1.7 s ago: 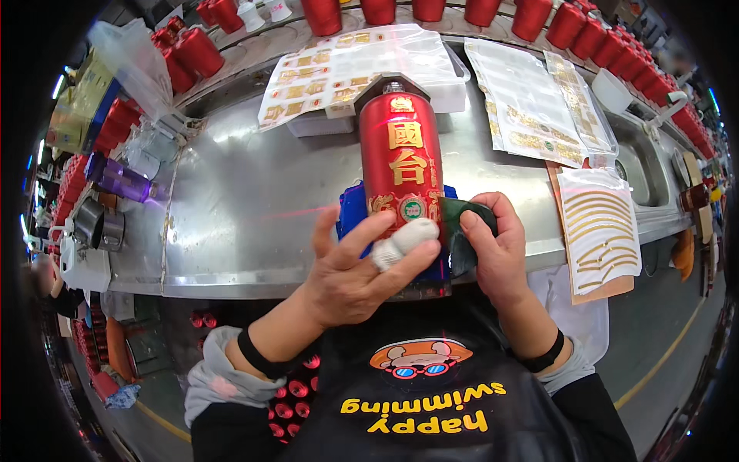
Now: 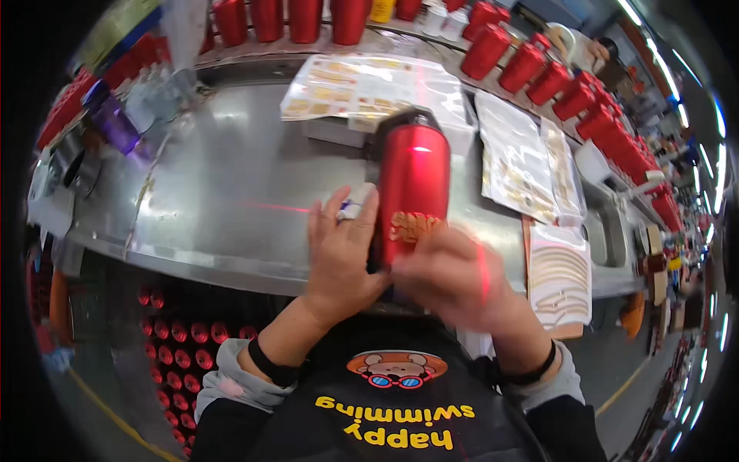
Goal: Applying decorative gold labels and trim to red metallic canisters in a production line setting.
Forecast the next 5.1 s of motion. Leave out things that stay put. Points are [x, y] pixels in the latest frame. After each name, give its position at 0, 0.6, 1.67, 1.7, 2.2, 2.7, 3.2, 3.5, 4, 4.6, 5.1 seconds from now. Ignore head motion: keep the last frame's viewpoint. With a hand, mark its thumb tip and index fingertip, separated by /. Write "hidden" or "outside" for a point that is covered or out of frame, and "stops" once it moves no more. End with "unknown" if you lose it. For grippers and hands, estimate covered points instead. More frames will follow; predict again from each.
red canister with gold decoration: [413, 191] [394, 188] [388, 185] [390, 185] [410, 190] stops
gold trim strip: hidden hidden [544, 319] [545, 320] [506, 283] [420, 259] [411, 260] [414, 260] [413, 259] [413, 259] [422, 262]
left hand: [407, 264]/[376, 190] [387, 257]/[352, 194] [371, 245]/[341, 185] [373, 245]/[341, 183] [390, 262]/[370, 199] [405, 264]/[392, 260] [386, 252]/[371, 251] [391, 248]/[371, 227] [398, 251]/[367, 222] [396, 249]/[365, 221] [387, 291]/[396, 291]
right hand: [418, 253]/[416, 236] [569, 250]/[562, 232] [552, 325]/[554, 323] [552, 325]/[554, 323] [525, 290]/[528, 289] [434, 264]/[437, 252] [429, 267]/[435, 262] [430, 263]/[437, 259] [430, 259]/[437, 257] [433, 254]/[437, 257] [430, 273]/[441, 266]

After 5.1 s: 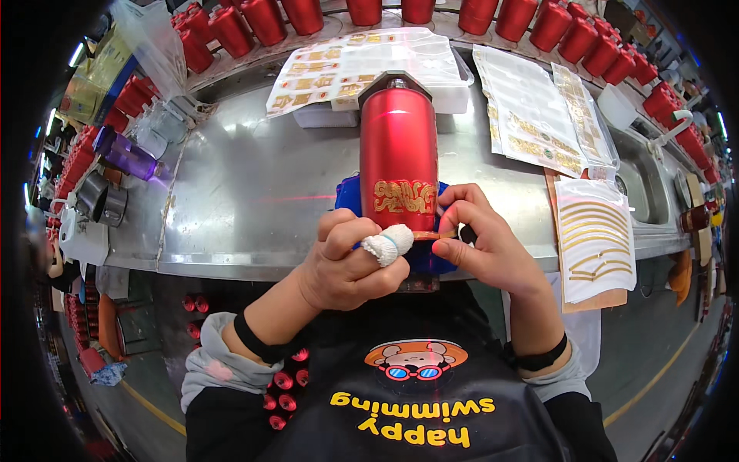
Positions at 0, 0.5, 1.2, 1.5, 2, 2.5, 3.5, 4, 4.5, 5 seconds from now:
dark green scraper: hidden [472, 228] [486, 232] [488, 230] [492, 229] [495, 231] [494, 230] [492, 232] [512, 238] [495, 233]
gold trim strip: [425, 236] [429, 231] [435, 234] [436, 232] [438, 232] [438, 232] [437, 232] [431, 233] [434, 238] [441, 235]
left hand: [392, 269]/[396, 269] [389, 262]/[395, 262] [390, 257]/[399, 257] [388, 257]/[398, 256] [391, 257]/[402, 257] [384, 253]/[399, 259] [388, 259]/[400, 258] [375, 254]/[390, 259] [385, 244]/[384, 254] [390, 260]/[406, 263]
right hand: [434, 247]/[449, 238] [441, 242]/[451, 237] [457, 239]/[464, 244] [460, 237]/[466, 243] [464, 238]/[473, 242] [466, 238]/[477, 243] [465, 236]/[475, 242] [464, 238]/[475, 243] [479, 247]/[490, 250] [468, 237]/[477, 245]

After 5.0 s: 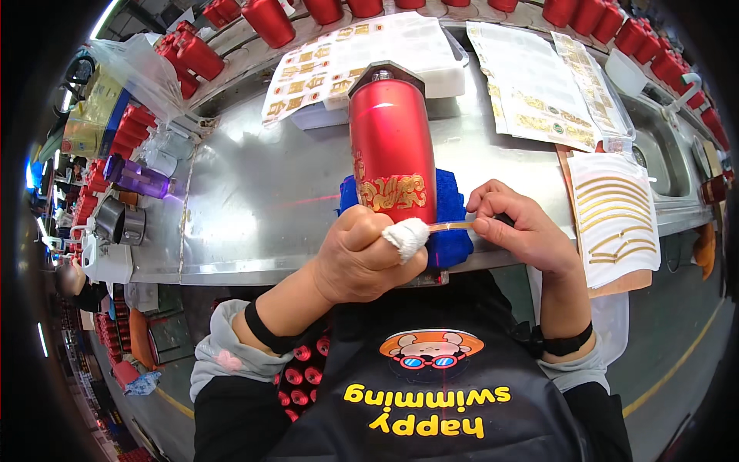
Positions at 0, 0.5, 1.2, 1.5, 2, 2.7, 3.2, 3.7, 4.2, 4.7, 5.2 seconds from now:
dark green scraper: [503, 219] [495, 218] [485, 220] [487, 218] [482, 218] [478, 218] hidden hidden hidden hidden hidden
gold trim strip: [447, 226] [441, 226] [425, 228] [438, 226] [435, 226] [433, 226] [410, 231] [403, 231] [402, 232] [415, 230] [415, 230]
left hand: [398, 256]/[413, 258] [393, 255]/[409, 256] [385, 256]/[392, 260] [395, 256]/[411, 255] [396, 252]/[411, 254] [393, 257]/[410, 257] [378, 246]/[376, 247] [386, 247]/[366, 214] [399, 242]/[360, 188] [402, 226]/[350, 171] [402, 222]/[350, 168]
right hand: [475, 227]/[486, 233] [465, 225]/[477, 232] [453, 230]/[466, 232] [455, 228]/[463, 228] [450, 227]/[463, 229] [442, 226]/[456, 225] [434, 243]/[448, 227] [436, 239]/[449, 225] [431, 237]/[447, 224] stops

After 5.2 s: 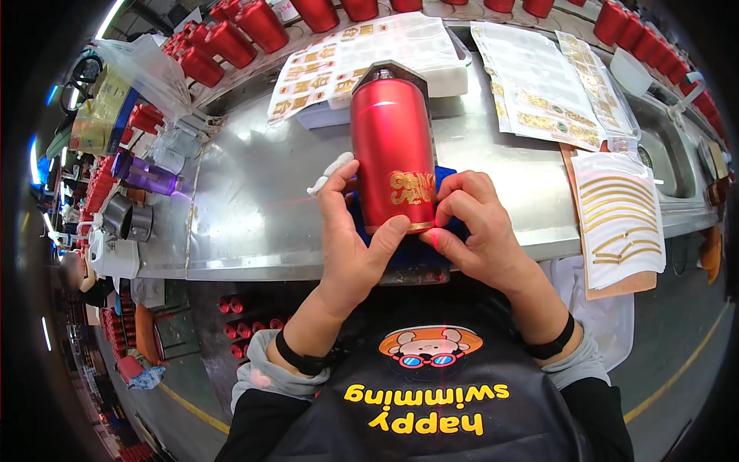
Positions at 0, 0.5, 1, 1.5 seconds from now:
left hand: [404, 218]/[354, 164] [390, 256]/[373, 229] [380, 256]/[389, 241] [395, 240]/[377, 192]
right hand: [429, 236]/[447, 222] [429, 235]/[447, 222] [429, 233]/[447, 222] [462, 204]/[463, 170]

